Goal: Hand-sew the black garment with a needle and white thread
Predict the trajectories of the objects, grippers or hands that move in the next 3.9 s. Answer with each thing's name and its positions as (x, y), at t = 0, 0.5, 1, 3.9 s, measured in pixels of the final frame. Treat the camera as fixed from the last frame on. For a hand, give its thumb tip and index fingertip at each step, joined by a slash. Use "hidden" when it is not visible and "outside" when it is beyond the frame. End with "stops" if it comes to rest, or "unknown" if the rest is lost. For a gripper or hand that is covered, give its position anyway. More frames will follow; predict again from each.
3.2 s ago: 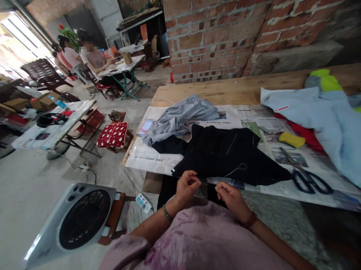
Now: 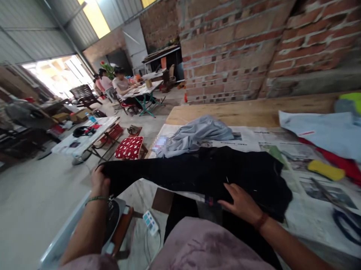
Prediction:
black pants with white stripes: (209, 174) (215, 169) (230, 163) (237, 172)
needle with white thread: (227, 180) hidden hidden (309, 177)
right hand: (221, 198)/(222, 185) (297, 177)/(292, 172) (358, 130)/(354, 132) (293, 185)/(293, 186)

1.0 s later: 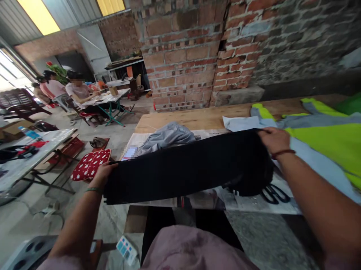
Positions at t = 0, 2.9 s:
black pants with white stripes: (192, 167) (198, 173)
left hand: (118, 165)/(115, 164) (130, 202)/(126, 198)
right hand: (258, 130)/(257, 132) (235, 175)/(235, 176)

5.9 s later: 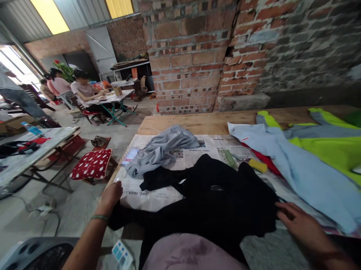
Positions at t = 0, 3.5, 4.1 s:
black pants with white stripes: (209, 206) (197, 193) (204, 193)
left hand: (119, 186)/(121, 187) (138, 200)/(139, 201) (133, 186)/(132, 180)

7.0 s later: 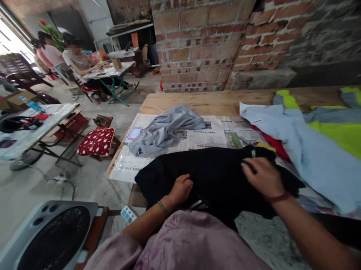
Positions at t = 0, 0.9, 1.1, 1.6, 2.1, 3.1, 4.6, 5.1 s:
needle with white thread: (253, 154) (270, 150) (274, 150) (269, 168) (271, 170) (280, 169) (265, 167) (260, 169)
left hand: (191, 186)/(194, 185) (191, 197)/(193, 195) (170, 188)/(173, 188) (147, 189)/(154, 186) (171, 176)/(177, 173) (189, 154)/(192, 153) (204, 181)/(204, 183) (199, 192)/(198, 187)
right hand: (243, 165)/(241, 162) (256, 143)/(254, 142) (264, 154)/(263, 154) (260, 172)/(257, 171) (261, 177)/(258, 174) (270, 177)/(265, 174) (254, 172)/(253, 171) (251, 176)/(249, 175)

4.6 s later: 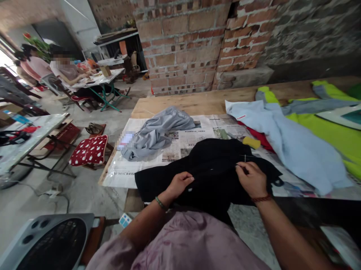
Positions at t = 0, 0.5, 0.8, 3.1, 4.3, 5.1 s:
black pants with white stripes: (209, 174) (206, 173) (204, 174) (200, 176) (198, 170) (200, 168)
needle with white thread: (245, 159) (242, 162) (242, 163) (242, 165) (224, 167) (218, 163)
left hand: (193, 178)/(193, 181) (189, 189)/(188, 185) (191, 197)/(193, 190) (136, 187)/(138, 186) (197, 181)/(201, 174) (193, 173)/(200, 174)
right hand: (237, 165)/(236, 164) (235, 169)/(234, 168) (235, 170)/(233, 168) (235, 172)/(235, 172) (220, 175)/(217, 174) (216, 170)/(216, 174)

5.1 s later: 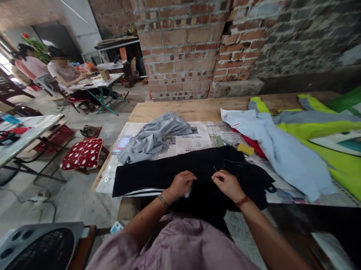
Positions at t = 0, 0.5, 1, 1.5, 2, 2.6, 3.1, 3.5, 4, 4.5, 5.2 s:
needle with white thread: (215, 170) (215, 170) (215, 170) (215, 176) (201, 186) (201, 187) (200, 184) stops
left hand: (191, 179)/(198, 180) (194, 183)/(197, 183) (196, 185)/(197, 185) (193, 183)/(194, 182) (193, 183)/(197, 181) (194, 183)/(198, 181) (195, 184)/(198, 183) (195, 184)/(198, 185) (195, 187)/(197, 189) (195, 184)/(198, 182) (196, 191)/(195, 193)
right hand: (213, 176)/(213, 180) (213, 177)/(213, 180) (212, 177)/(212, 180) (216, 186)/(210, 176) (206, 191)/(203, 193) (204, 191)/(200, 190) (203, 190)/(201, 192) (201, 188)/(198, 190) (200, 187)/(197, 189) (201, 188)/(199, 190) (199, 191)/(199, 191)

